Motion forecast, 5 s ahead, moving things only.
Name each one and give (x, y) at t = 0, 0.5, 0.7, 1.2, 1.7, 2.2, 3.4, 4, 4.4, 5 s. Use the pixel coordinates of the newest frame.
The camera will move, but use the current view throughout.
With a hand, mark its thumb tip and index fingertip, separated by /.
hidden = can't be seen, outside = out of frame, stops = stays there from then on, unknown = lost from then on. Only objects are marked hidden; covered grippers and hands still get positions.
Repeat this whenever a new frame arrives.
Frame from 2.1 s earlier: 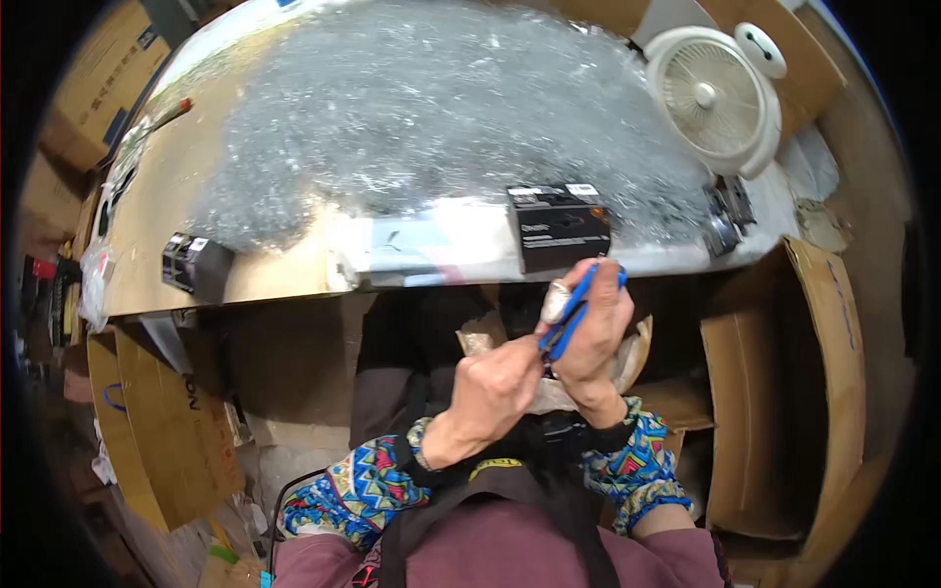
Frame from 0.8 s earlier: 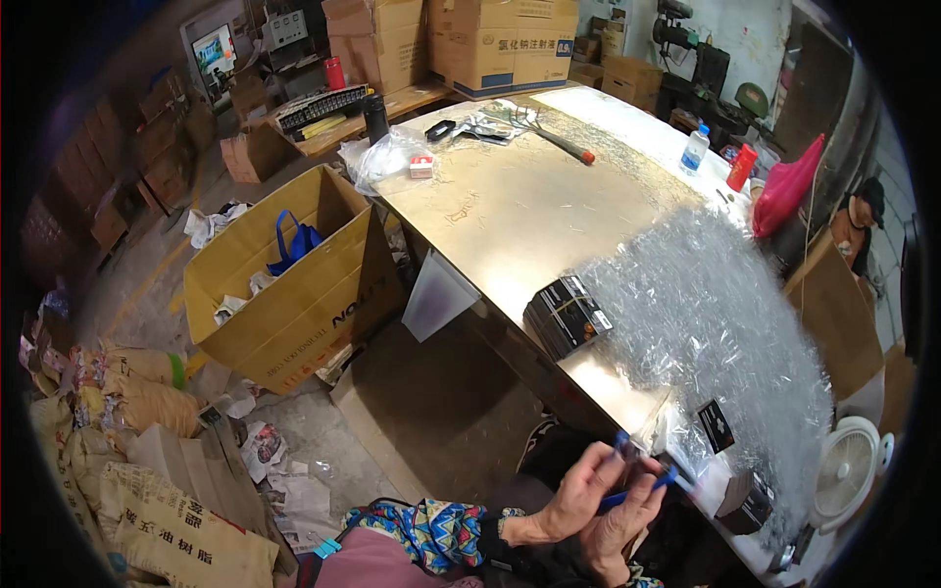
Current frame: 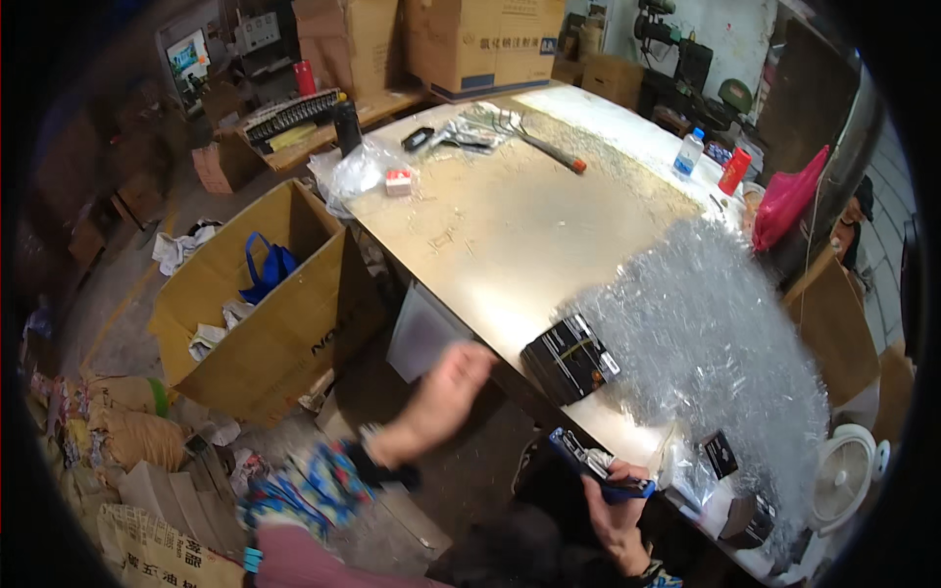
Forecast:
blue stapler: (603, 470) (629, 525) (652, 530) (700, 399) (685, 337) (671, 328) (664, 341) (675, 333) (707, 398) (702, 432)
strip of staples: hidden hidden hidden hidden hidden hidden hidden (503, 183) (563, 285) (563, 285)
left hand: (485, 362)/(492, 357) (355, 240)/(352, 238) (352, 231)/(350, 226) (419, 137)/(419, 139) (405, 141)/(407, 138) (404, 149)/(398, 143) (405, 143)/(402, 145) (486, 192)/(486, 192) (528, 281)/(522, 281) (392, 195)/(363, 180)
right hand: (581, 480)/(612, 474) (615, 531)/(643, 524) (632, 543)/(669, 527) (680, 417)/(705, 392) (665, 355)/(691, 335) (651, 348)/(674, 324) (646, 362)/(665, 335) (656, 333)/(689, 332) (687, 409)/(716, 391) (678, 445)/(706, 425)

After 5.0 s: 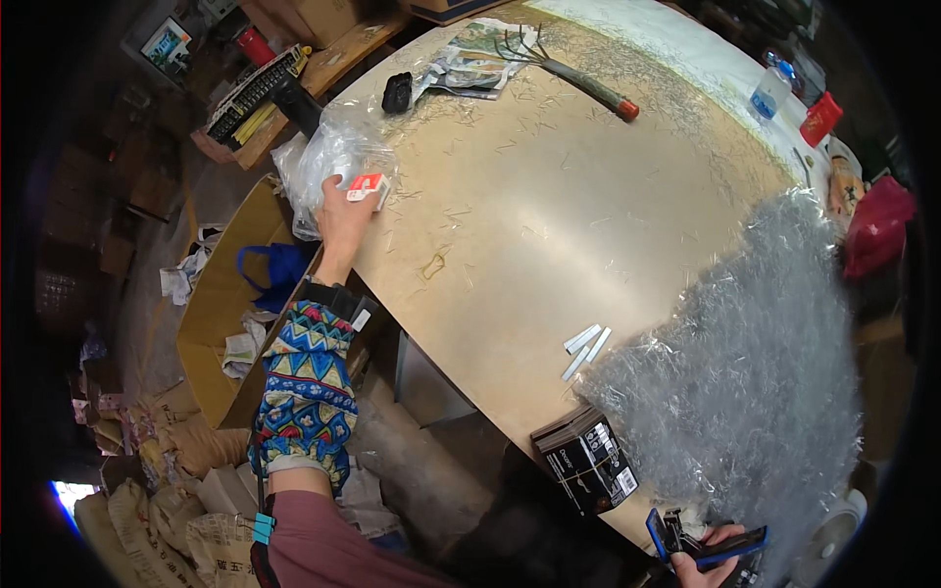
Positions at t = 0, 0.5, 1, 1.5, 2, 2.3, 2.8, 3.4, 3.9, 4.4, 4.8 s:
blue stapler: (700, 547) (672, 567) outside outside outside outside outside outside outside outside outside
strip of staples: (575, 363) (575, 363) (566, 343) (512, 346) hidden hidden hidden hidden hidden hidden hidden
left hand: (374, 193)/(337, 177) (551, 317)/(545, 306) (559, 315)/(556, 305) (498, 332)/(501, 330) (586, 583)/(602, 577) outside outside (579, 574)/(589, 586) (593, 585)/outside (582, 565)/(599, 582) outside
right hand: (672, 554)/(709, 539) (644, 572)/(683, 561) outside outside outside outside outside outside outside outside outside

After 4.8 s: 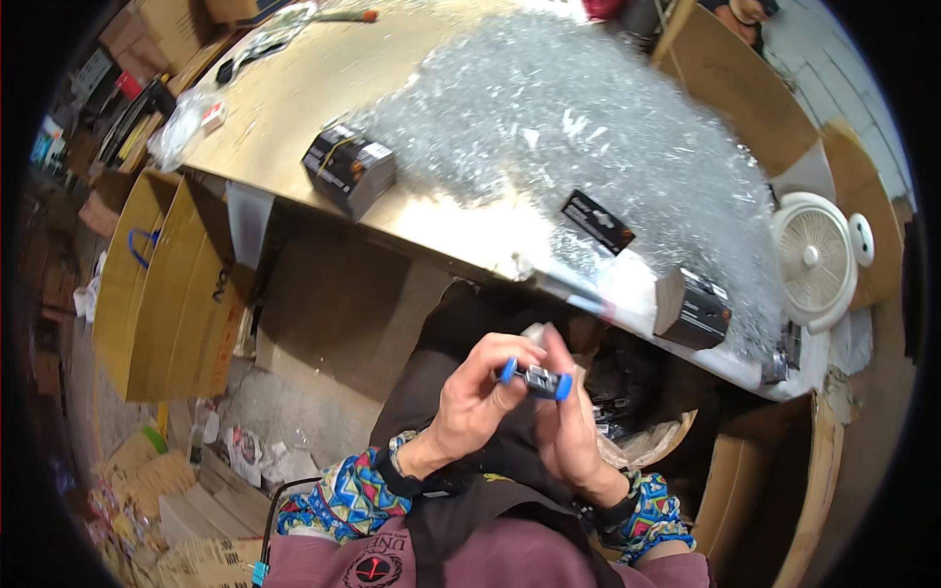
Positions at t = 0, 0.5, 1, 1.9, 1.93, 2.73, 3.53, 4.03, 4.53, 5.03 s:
blue stapler: (535, 379) (657, 377) (671, 360) (691, 387) (688, 388) (674, 398) (728, 339) (745, 347) (711, 368) (712, 375)
black header card: (598, 220) (598, 220) (592, 278) (645, 398) (644, 400) (634, 406) hidden hidden hidden hidden
clear bag of metal hooks: (578, 250) (585, 263) (570, 333) (619, 426) (617, 426) hidden hidden hidden hidden hidden
black header card: hidden hidden hidden (694, 317) (694, 317) (694, 317) (695, 317) (705, 306) (658, 351) (633, 360)
clear bag of metal hooks: hidden hidden hidden hidden hidden hidden hidden (568, 248) (625, 391) (624, 398)
left hand: (523, 380)/(533, 358) (580, 234)/(554, 223) (537, 297)/(536, 297) (611, 408)/(624, 396) (612, 409)/(624, 397) (614, 420)/(625, 406) (592, 237)/(578, 200) (552, 229)/(553, 221) (625, 365)/(625, 353) (627, 370)/(624, 378)
right hand: (558, 382)/(536, 359) (650, 376)/(652, 344) (636, 356)/(658, 336) (737, 382)/(703, 359) (733, 383)/(698, 360) (708, 384)/(671, 376) (716, 331)/(737, 308) (728, 334)/(739, 323) (685, 372)/(684, 363) (707, 354)/(698, 353)

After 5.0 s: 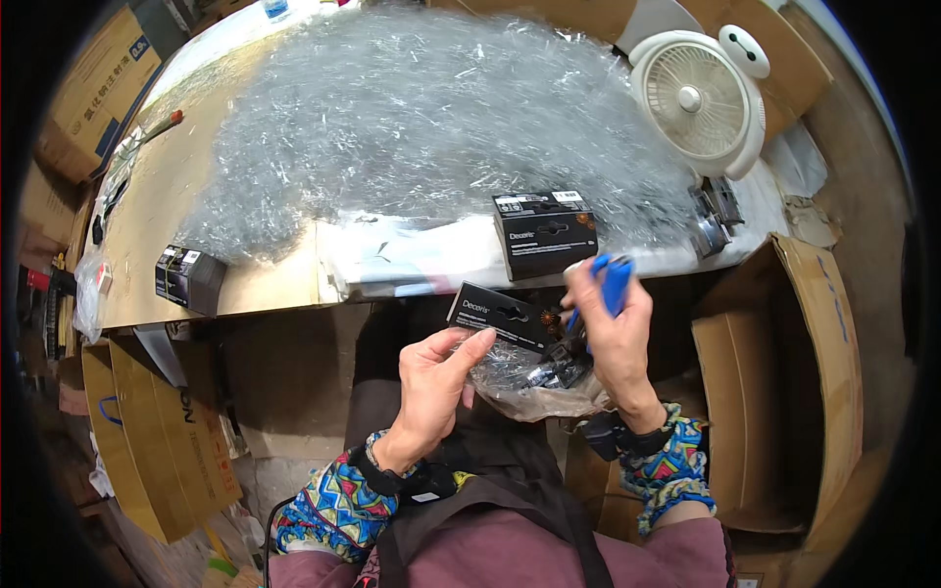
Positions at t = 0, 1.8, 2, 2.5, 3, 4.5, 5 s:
blue stapler: (603, 294) (612, 270) (578, 292) (595, 283) (576, 307) (631, 248) (576, 280)
black header card: (550, 240) (531, 270) (500, 316) (504, 331) (515, 339) hidden hidden
clear bag of metal hooks: hidden (470, 329) (496, 365) (506, 371) (524, 375) hidden hidden
black header card: hidden hidden (549, 242) (549, 242) (549, 242) (547, 237) (515, 313)
clear bag of metal hooks: hidden hidden hidden hidden hidden (441, 305) (506, 363)
left hand: (489, 336)/(496, 343) (453, 321)/(458, 300) (495, 354)/(497, 332) (498, 354)/(501, 355) (518, 359)/(516, 350) (414, 286)/(416, 264) (504, 341)/(506, 328)
right hand: (578, 277)/(576, 277) (573, 281)/(576, 269) (541, 311)/(545, 301) (609, 238)/(579, 250) (582, 271)/(558, 286) (588, 251)/(594, 234) (547, 307)/(547, 288)

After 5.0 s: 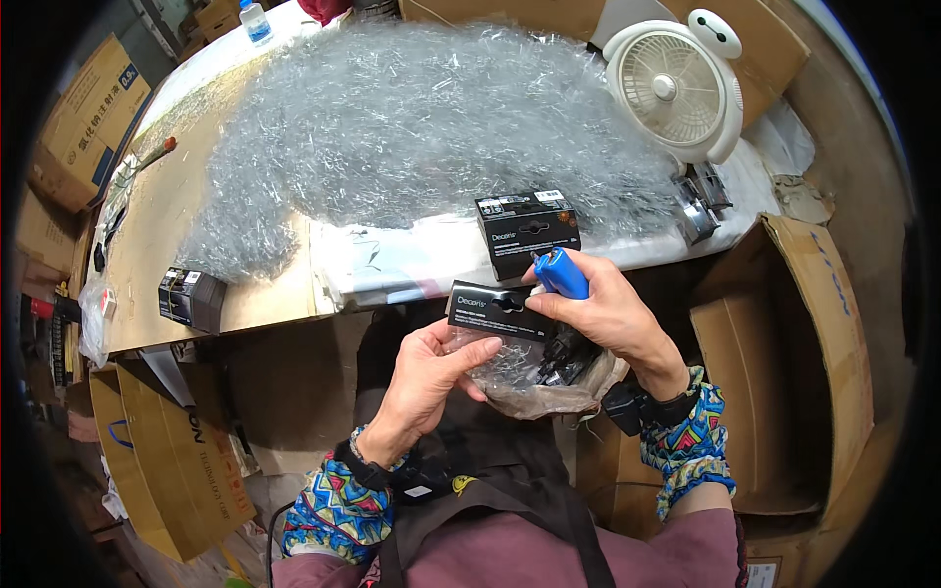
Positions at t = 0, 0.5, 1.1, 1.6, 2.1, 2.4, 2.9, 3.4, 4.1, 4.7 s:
blue stapler: (560, 275) (573, 272) (560, 304) (589, 244) (610, 231) (603, 266) (556, 282) (567, 287) (570, 304) (582, 294)
black header card: (500, 310) (500, 320) (525, 342) hidden hidden hidden hidden hidden hidden hidden
black header card: (531, 238) (531, 238) (531, 238) (531, 238) (536, 220) (530, 258) (495, 310) (503, 314) (533, 329) hidden
clear bag of metal hooks: hidden hidden hidden hidden (405, 243) (457, 319) (497, 358) (506, 357) hidden hidden
left hand: (492, 339)/(496, 326) (491, 343)/(495, 349) (525, 352)/(524, 343) (426, 231)/(406, 207) (394, 230)/(389, 228) (437, 299)/(429, 273) (491, 338)/(494, 324) (497, 334)/(502, 328) (525, 339)/(528, 322) (373, 234)/(360, 218)
right hand: (533, 302)/(532, 285) (587, 225)/(558, 246) (573, 271)/(552, 276) (563, 238)/(573, 212) (575, 232)/(581, 209) (564, 270)/(567, 256) (529, 307)/(534, 294) (573, 244)/(548, 260) (605, 262)/(573, 269) (581, 259)/(574, 269)

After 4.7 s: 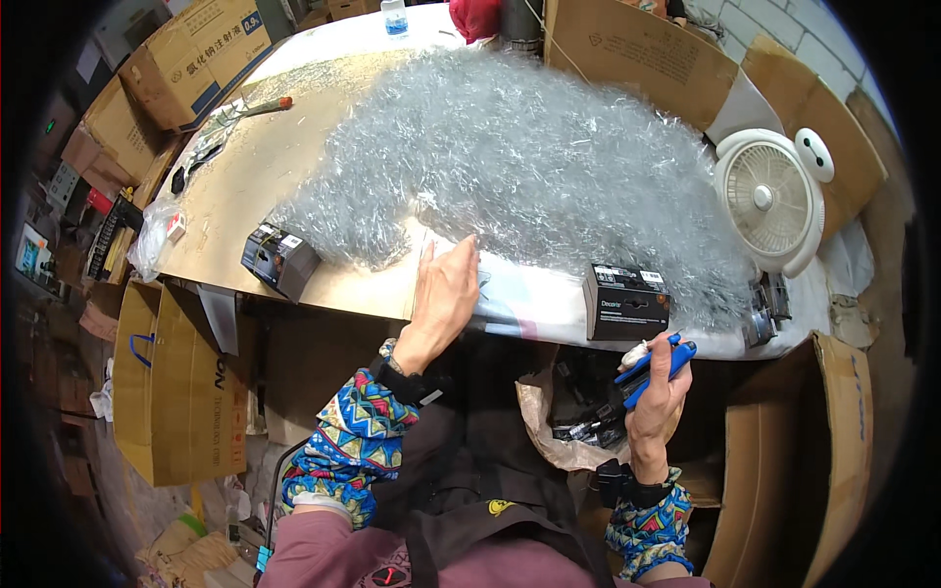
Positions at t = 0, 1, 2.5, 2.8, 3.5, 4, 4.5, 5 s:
blue stapler: (654, 369) (690, 317) (670, 357) (638, 367) (647, 376) (673, 318) (694, 338) (639, 357)
black header card: (632, 312) (636, 291) (573, 375) (578, 379) hidden hidden hidden hidden
clear bag of metal hooks: hidden (447, 275) (561, 414) (572, 414) hidden hidden hidden hidden
black header card: hidden hidden (630, 311) (630, 311) (630, 311) (627, 306) (631, 317) (580, 364)
clear bag of metal hooks: hidden hidden hidden hidden hidden hidden (519, 338) (564, 408)
left hand: (478, 262)/(469, 242) (451, 260)/(438, 242) (556, 384)/(561, 396) (568, 394)/(571, 391) (585, 391)/(586, 368) (486, 241)/(455, 216) (503, 315)/(506, 305) (562, 392)/(566, 379)
right hand: (663, 339)/(652, 346) (674, 309)/(682, 293) (677, 321)/(657, 327) (659, 334)/(631, 339) (639, 347)/(647, 353) (662, 319)/(664, 291) (657, 341)/(664, 329) (608, 375)/(612, 364)

